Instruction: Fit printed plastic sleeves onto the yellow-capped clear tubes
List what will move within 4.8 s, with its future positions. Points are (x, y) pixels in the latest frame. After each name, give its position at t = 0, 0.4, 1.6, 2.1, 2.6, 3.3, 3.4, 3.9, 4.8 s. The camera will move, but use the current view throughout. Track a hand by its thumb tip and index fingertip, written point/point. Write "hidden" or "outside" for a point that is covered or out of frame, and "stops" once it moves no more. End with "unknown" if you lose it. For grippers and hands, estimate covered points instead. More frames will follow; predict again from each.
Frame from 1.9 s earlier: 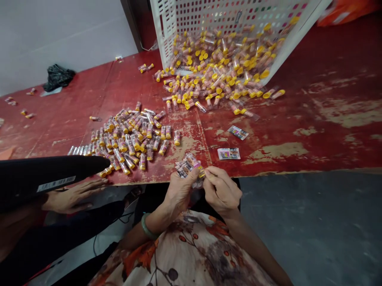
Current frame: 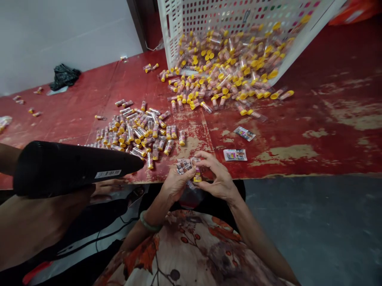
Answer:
bunch of printed plastic sleeves: (185, 167) (171, 175) (225, 155) (228, 129) (201, 159) (207, 153) (208, 151) (213, 151) (212, 149)
yellow-capped clear tube: (196, 172) (180, 150) stops
yellow-capped clear tube: (258, 115) (258, 115) (258, 115) (258, 115) (258, 115) (260, 113) (266, 120) (237, 147) (263, 154)
left hand: (198, 168)/(196, 165) (179, 170)/(178, 169) (233, 154)/(235, 159) (239, 123)/(244, 130) (209, 155)/(207, 157) (220, 150)/(210, 150) (221, 148)/(211, 148) (231, 150)/(220, 147) (223, 145)/(218, 147)
right hand: (198, 178)/(195, 165) (181, 156)/(175, 144) unknown

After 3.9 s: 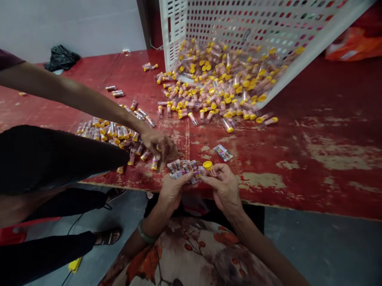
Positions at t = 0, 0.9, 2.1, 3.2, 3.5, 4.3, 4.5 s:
bunch of printed plastic sleeves: (181, 168) (180, 166) (182, 167) (186, 168) (187, 166) (191, 174) (190, 175)
yellow-capped clear tube: (204, 168) (222, 183) (213, 186) (213, 185) (208, 182) (206, 180) (203, 179)
left hand: (195, 172)/(190, 166) (190, 165)/(188, 164) (195, 166)/(189, 164) (200, 171)/(198, 171) (202, 173)/(197, 169) (206, 178)/(202, 175) (204, 179)/(200, 177)
right hand: (203, 176)/(213, 170) (220, 188)/(230, 181) (210, 193)/(221, 191) (209, 192)/(222, 188) (211, 191)/(211, 183) (211, 184)/(211, 182) (210, 183)/(207, 185)

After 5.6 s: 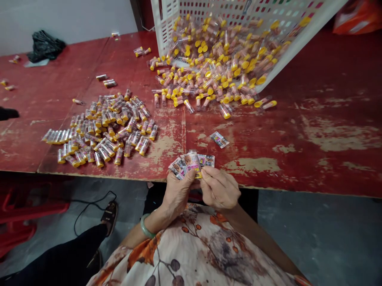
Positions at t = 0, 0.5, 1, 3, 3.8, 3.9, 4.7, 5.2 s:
bunch of printed plastic sleeves: (183, 165) (178, 165) (159, 159) (148, 170) (149, 165) (148, 166) (142, 169) (147, 172)
yellow-capped clear tube: (196, 168) (187, 166) (165, 155) (148, 147) stops
yellow-capped clear tube: (189, 106) (189, 106) (189, 106) (166, 169) (173, 170) (169, 171) (155, 171) (156, 168)
left hand: (195, 169)/(194, 166) (188, 167)/(189, 165) (164, 157)/(170, 160) (157, 168)/(160, 162) (157, 160)/(158, 161) (156, 161)/(156, 159) (151, 167)/(151, 165) (160, 172)/(157, 169)
right hand: (203, 177)/(199, 174) (195, 173)/(191, 172) (173, 162)/(171, 161) (169, 168)/(167, 169) (182, 172)/(179, 164) (178, 174)/(176, 166) (169, 176)/(160, 168) (169, 174)/(163, 174)

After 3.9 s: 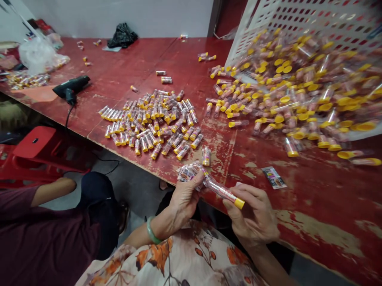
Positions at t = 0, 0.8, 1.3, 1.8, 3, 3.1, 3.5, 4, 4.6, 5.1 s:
bunch of printed plastic sleeves: (190, 172) (182, 173) (188, 178) (193, 173) (194, 157) (199, 156) (191, 158) (180, 160) (186, 173) (185, 171)
yellow-capped clear tube: (224, 193) (200, 183) (202, 180) (206, 176) (223, 153) (219, 153) (225, 156) stops
yellow-capped clear tube: (238, 123) (238, 123) (238, 123) (238, 123) (238, 123) (238, 123) (233, 119) (208, 183) (195, 198) (217, 186)
left hand: (202, 172)/(199, 169) (195, 175)/(190, 171) (204, 185)/(198, 180) (207, 179)/(204, 175) (202, 155)/(204, 158) (204, 156)/(208, 153) (213, 166)/(225, 155) (188, 159)/(193, 164) (198, 180)/(196, 175) (194, 169)/(192, 164)
right hand: (228, 198)/(235, 190) (209, 193)/(204, 181) (210, 191)/(206, 189) (215, 187)/(211, 183) (219, 159)/(221, 142) (220, 154)/(222, 139) (236, 127)/(230, 119) (223, 169)/(218, 169) (198, 182)/(196, 181) (218, 180)/(217, 178)

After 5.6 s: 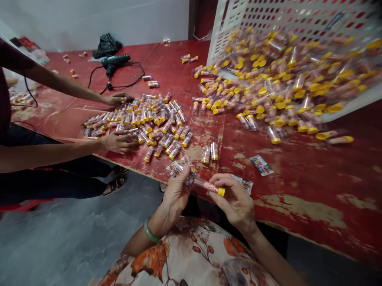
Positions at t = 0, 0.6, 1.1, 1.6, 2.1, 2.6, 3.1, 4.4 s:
bunch of printed plastic sleeves: (181, 171) (187, 171) (184, 170) (184, 171) (186, 172) (185, 172) (184, 170) (198, 179)
left hand: (189, 164)/(188, 166) (193, 164)/(192, 166) (191, 164)/(192, 166) (191, 164)/(192, 166) (192, 165)/(193, 166) (191, 165)/(191, 164) (197, 172)/(192, 170) (215, 187)/(212, 182)
right hand: (213, 193)/(215, 187) (213, 198)/(218, 195) (211, 198)/(212, 195) (211, 196)/(213, 196) (208, 195)/(211, 191) (206, 193)/(213, 187) (204, 191)/(209, 188) (219, 190)/(214, 187)

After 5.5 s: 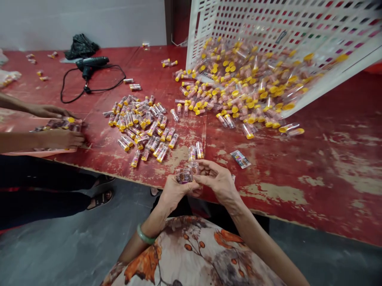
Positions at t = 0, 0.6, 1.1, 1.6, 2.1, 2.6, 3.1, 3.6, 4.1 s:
bunch of printed plastic sleeves: (185, 176) (171, 172) (160, 168) (153, 159) (173, 171) (171, 171) stops
yellow-capped clear tube: (195, 168) (207, 148) stops
yellow-capped clear tube: (174, 114) (174, 114) (179, 126) (186, 145) (193, 188) (197, 188) (198, 185) (203, 181) (206, 185)
left hand: (201, 184)/(198, 181) (177, 168)/(182, 171) (162, 163)/(169, 166) (158, 157)/(162, 159) (186, 173)/(182, 165) (186, 174)/(183, 165) (181, 170)/(175, 163) (181, 167)/(175, 162) (177, 165)/(174, 163)
right hand: (195, 177)/(196, 163) (205, 141)/(210, 143) (170, 118)/(169, 116) (190, 138)/(189, 136) (187, 178)/(188, 174) (189, 177)/(193, 181) (196, 173)/(196, 178) (202, 183)/(201, 176) (205, 187)/(205, 178)

